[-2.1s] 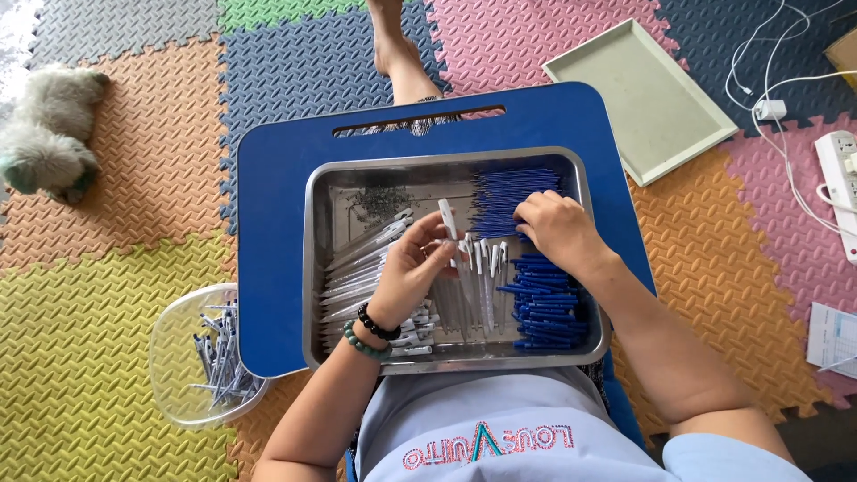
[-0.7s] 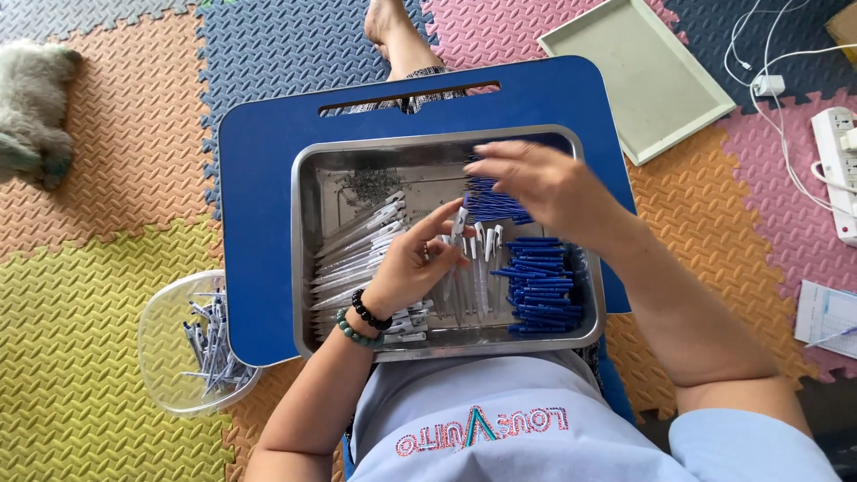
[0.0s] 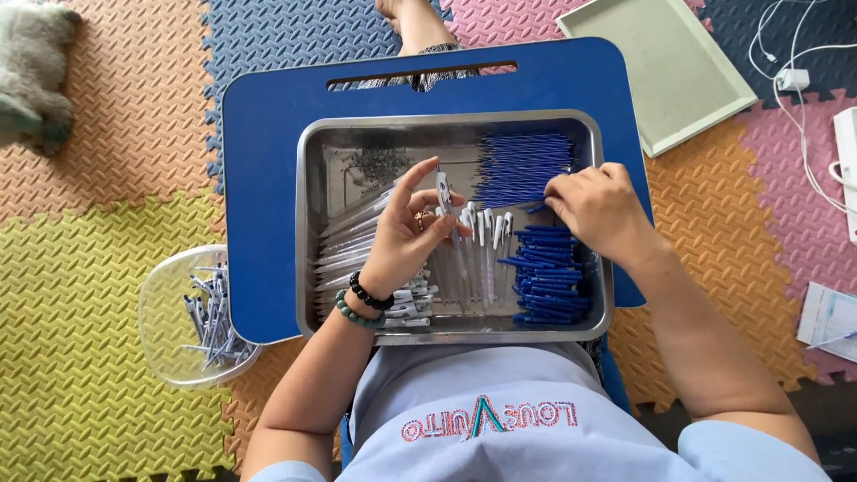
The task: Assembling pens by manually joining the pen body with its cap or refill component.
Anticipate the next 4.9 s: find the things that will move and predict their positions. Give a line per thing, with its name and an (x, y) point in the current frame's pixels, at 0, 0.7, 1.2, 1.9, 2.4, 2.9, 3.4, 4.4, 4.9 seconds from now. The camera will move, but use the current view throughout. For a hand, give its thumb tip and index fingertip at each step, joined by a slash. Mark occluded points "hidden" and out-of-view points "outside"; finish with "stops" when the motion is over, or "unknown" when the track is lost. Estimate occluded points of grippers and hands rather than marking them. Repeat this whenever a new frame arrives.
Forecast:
clear pen barrel with white clip: (446, 208) (463, 223) (418, 222) (407, 185) (406, 181) (422, 190) (423, 189) (421, 204) (441, 211)
thin blue ink refill: (536, 208) (481, 165) (516, 128) (516, 147) hidden hidden hidden hidden hidden
blue pen plunger: hidden (509, 122) (579, 101) (567, 103) (460, 175) (461, 169) (465, 181) (465, 158) (489, 165)
left hand: (450, 217)/(429, 157) (462, 238)/(464, 178) (423, 186)/(433, 179) (401, 179)/(378, 139) (402, 178)/(376, 139) (428, 194)/(412, 157) (429, 199)/(415, 166) (426, 214)/(410, 180) (440, 220)/(437, 183)
right hand: (549, 198)/(556, 191) (488, 130)/(491, 137) (555, 87)/(551, 100) (544, 93)/(541, 106) (456, 185)/(472, 180) (459, 184)/(466, 176) (463, 195)/(472, 181) (444, 171)/(446, 164) (447, 173)/(448, 165)

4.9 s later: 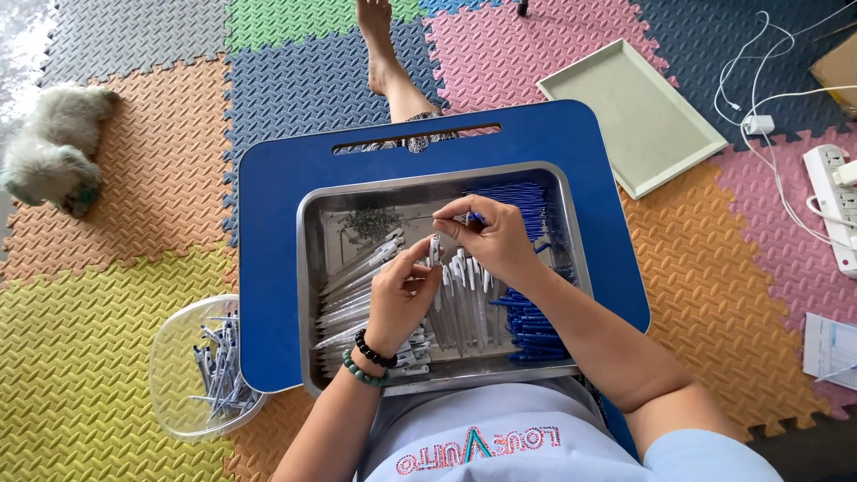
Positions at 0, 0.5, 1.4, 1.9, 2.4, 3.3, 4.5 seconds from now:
clear pen barrel with white clip: (435, 260) (438, 260) (439, 261) (439, 261) (447, 266) (456, 268) (432, 249)
thin blue ink refill: hidden hidden hidden (484, 230) (492, 211) (467, 240) hidden
blue pen plunger: (475, 218) (477, 231) (470, 207) (467, 195) (513, 167) (466, 209) (446, 222)
left hand: (435, 269)/(431, 236) (439, 270)/(436, 237) (446, 272)/(434, 228) (443, 272)/(430, 229) (447, 275)/(444, 235) (453, 284)/(457, 244) (434, 259)/(426, 224)
right hand: (439, 226)/(439, 219) (440, 242)/(441, 240) (481, 186)/(462, 208) (472, 197)/(456, 197) (530, 161)/(514, 153) (475, 201)/(460, 194) (453, 227)/(447, 219)

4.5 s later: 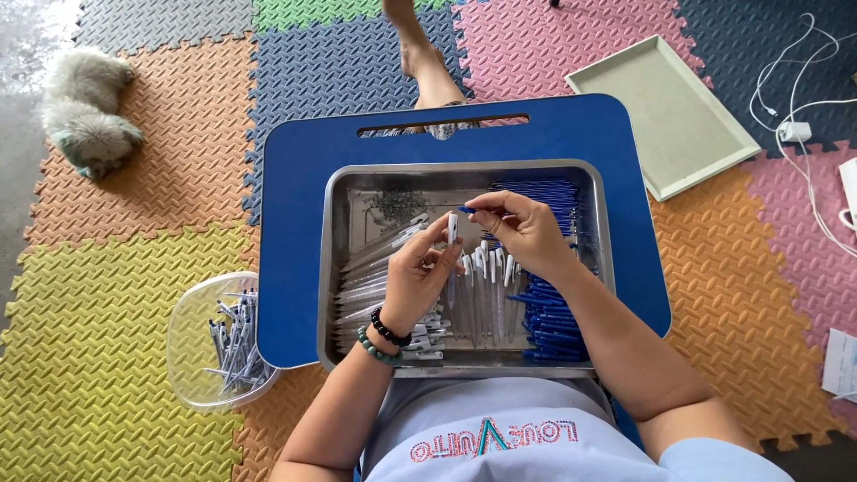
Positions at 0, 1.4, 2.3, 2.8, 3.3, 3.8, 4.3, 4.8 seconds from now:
clear pen barrel with white clip: (453, 237) (469, 246) (474, 237) (471, 237) (472, 238) (472, 240) (474, 246) (450, 227)
blue pen plunger: (469, 210) (484, 209) (492, 202) (485, 209) (488, 211) (480, 207) (473, 202) (466, 198)
left hand: (454, 247)/(449, 212) (467, 256)/(470, 227) (466, 255)/(468, 238) (464, 256)/(466, 238) (460, 255)/(465, 240) (462, 260)/(464, 243) (465, 264)/(467, 247) (443, 250)/(447, 232)
right hand: (476, 216)/(470, 207) (487, 200)/(480, 189) (501, 185)/(491, 188) (493, 194)/(488, 206) (492, 199)/(487, 208) (491, 201)/(490, 221) (494, 197)/(501, 231) (489, 194)/(485, 219)

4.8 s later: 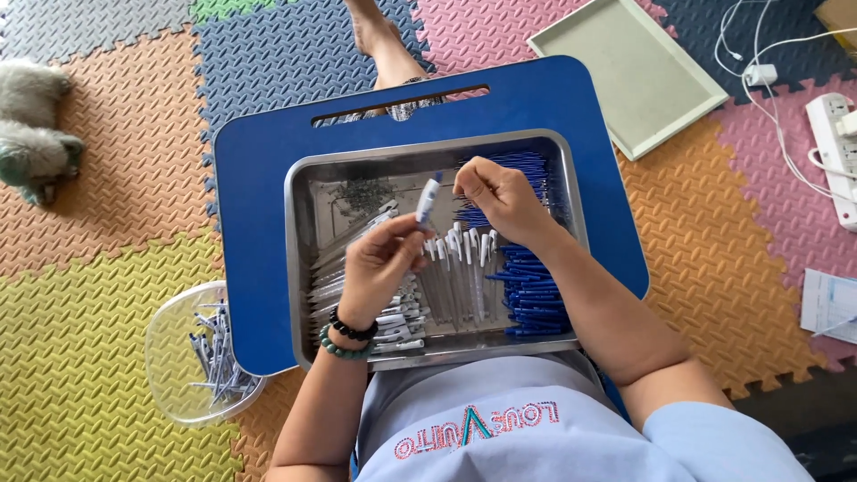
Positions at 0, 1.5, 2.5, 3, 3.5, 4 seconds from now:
clear pen barrel with white clip: hidden hidden (445, 226) (405, 205) (422, 212) (430, 215)
left hand: (418, 236)/(421, 217) (468, 247)/(451, 238) (448, 231)/(446, 200) (409, 202)/(402, 177) (427, 212)/(418, 185) (435, 221)/(428, 191)
right hand: (459, 174)/(458, 200) (444, 221)/(450, 211) (447, 217)/(452, 213) (445, 190)/(444, 190) (441, 179)/(439, 175) (437, 188)/(431, 183)

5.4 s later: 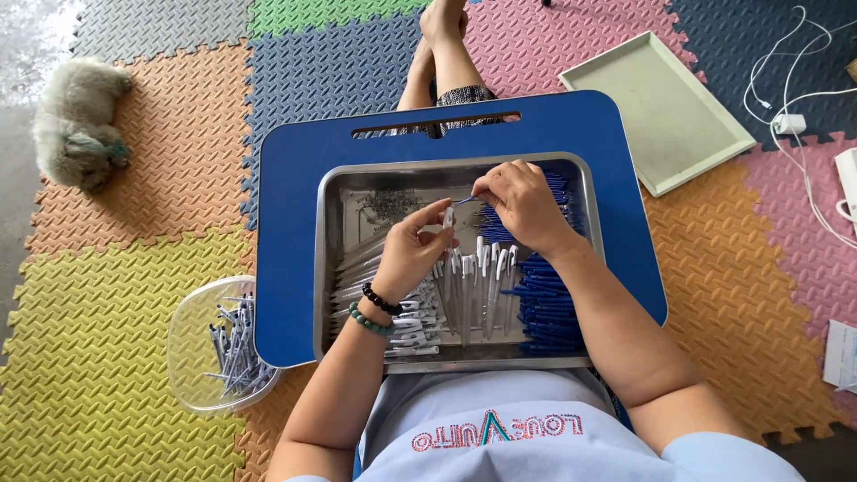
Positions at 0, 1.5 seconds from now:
thin blue ink refill: (473, 199) (450, 249)
right hand: (475, 194)/(476, 192) (522, 216)/(520, 208)

